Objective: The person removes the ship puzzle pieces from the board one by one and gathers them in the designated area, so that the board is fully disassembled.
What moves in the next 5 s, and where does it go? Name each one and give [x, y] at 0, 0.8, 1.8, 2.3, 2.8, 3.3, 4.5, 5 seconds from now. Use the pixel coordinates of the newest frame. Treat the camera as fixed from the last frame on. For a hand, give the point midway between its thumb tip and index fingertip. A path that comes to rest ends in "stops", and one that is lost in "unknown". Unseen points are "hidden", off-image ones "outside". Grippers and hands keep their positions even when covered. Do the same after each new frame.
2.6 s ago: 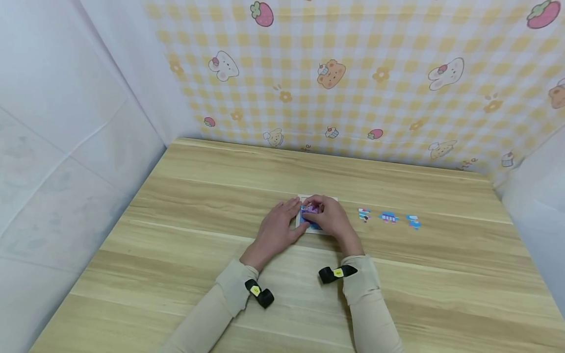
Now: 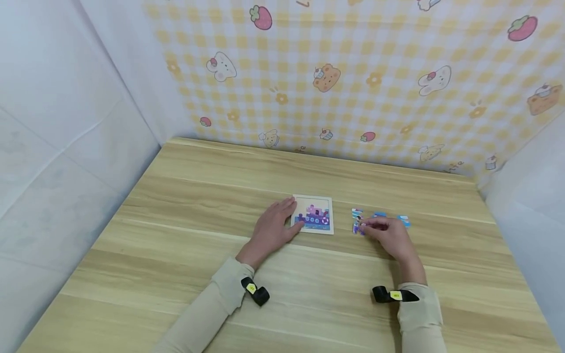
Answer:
right hand: [359, 226] [359, 228] [357, 211] [307, 208] [308, 211] [308, 210] [312, 210] [325, 207]

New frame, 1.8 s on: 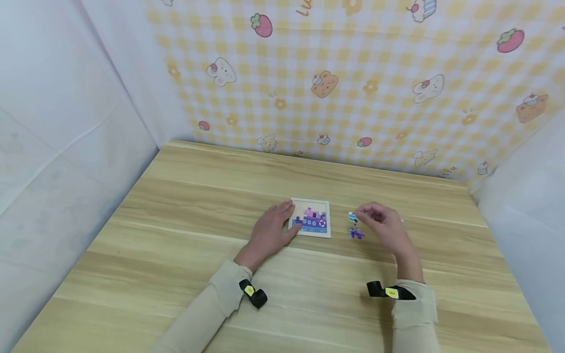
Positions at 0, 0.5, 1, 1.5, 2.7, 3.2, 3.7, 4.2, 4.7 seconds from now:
pink pig puzzle piece: [310, 215] [309, 214] [311, 214] [311, 213] [310, 213] [321, 212] [377, 230] [381, 236] [380, 237]
right hand: [354, 214] [305, 211] [306, 214] [307, 213] [310, 213] [323, 210] [380, 229] [382, 234] [381, 234]

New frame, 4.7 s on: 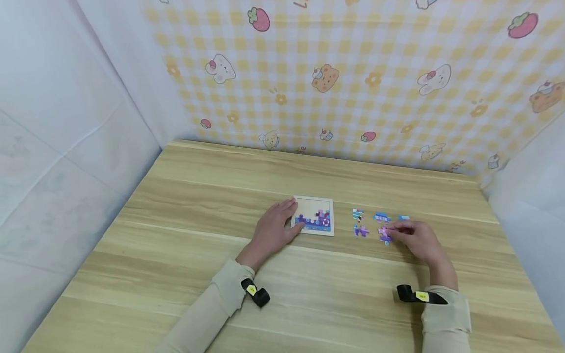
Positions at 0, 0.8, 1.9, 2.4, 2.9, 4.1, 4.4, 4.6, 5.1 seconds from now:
purple puzzle piece with dark spot: [323, 215] [323, 215] [322, 216] [322, 217] [322, 217] [324, 216] [325, 214] [332, 210] [396, 232]
right hand: [385, 231] [397, 225] [317, 215] [318, 219] [319, 217] [323, 216] [326, 213] [333, 210] [401, 232]

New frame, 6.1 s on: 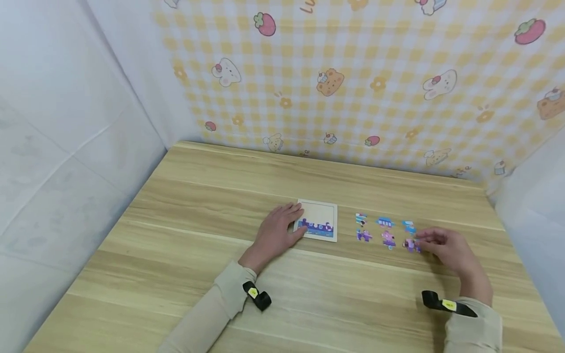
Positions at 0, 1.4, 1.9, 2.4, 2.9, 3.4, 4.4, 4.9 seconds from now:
blue corner puzzle piece with ship bow: [303, 226] [303, 226] [303, 226] [304, 227] [305, 228] [305, 227] [305, 226] [311, 218]
right hand: [416, 242] [377, 224] [310, 215] [303, 226] [300, 229] [301, 229] [303, 223] [310, 215]

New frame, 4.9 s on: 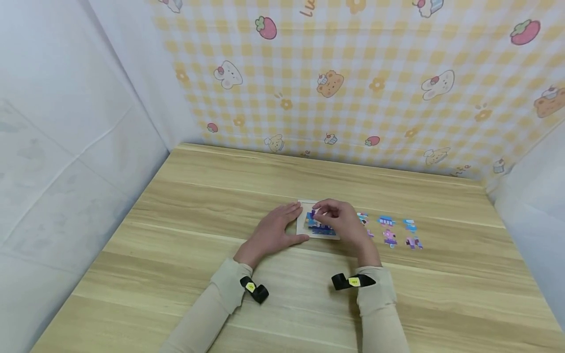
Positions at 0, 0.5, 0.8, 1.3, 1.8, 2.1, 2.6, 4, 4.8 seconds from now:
blue corner puzzle piece with ship bow: [313, 217] [355, 242] [369, 253] [366, 253] [366, 253] [366, 253] [366, 253] hidden hidden
right hand: [311, 214] [355, 240] [370, 253] [367, 253] [367, 254] [367, 254] [370, 250] [309, 230] [311, 228]

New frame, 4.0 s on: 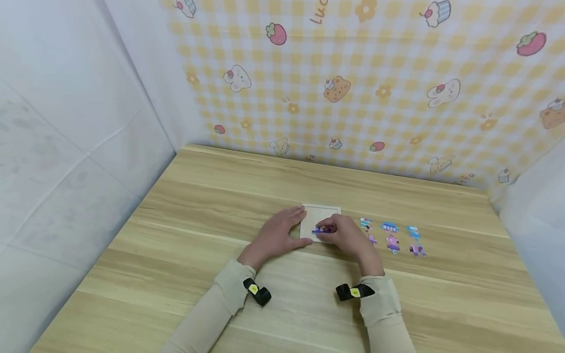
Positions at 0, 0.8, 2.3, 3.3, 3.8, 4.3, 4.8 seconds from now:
blue puzzle piece with ship portholes: [320, 231] [320, 230] [392, 263] stops
right hand: [313, 233] [316, 231] [397, 261] stops

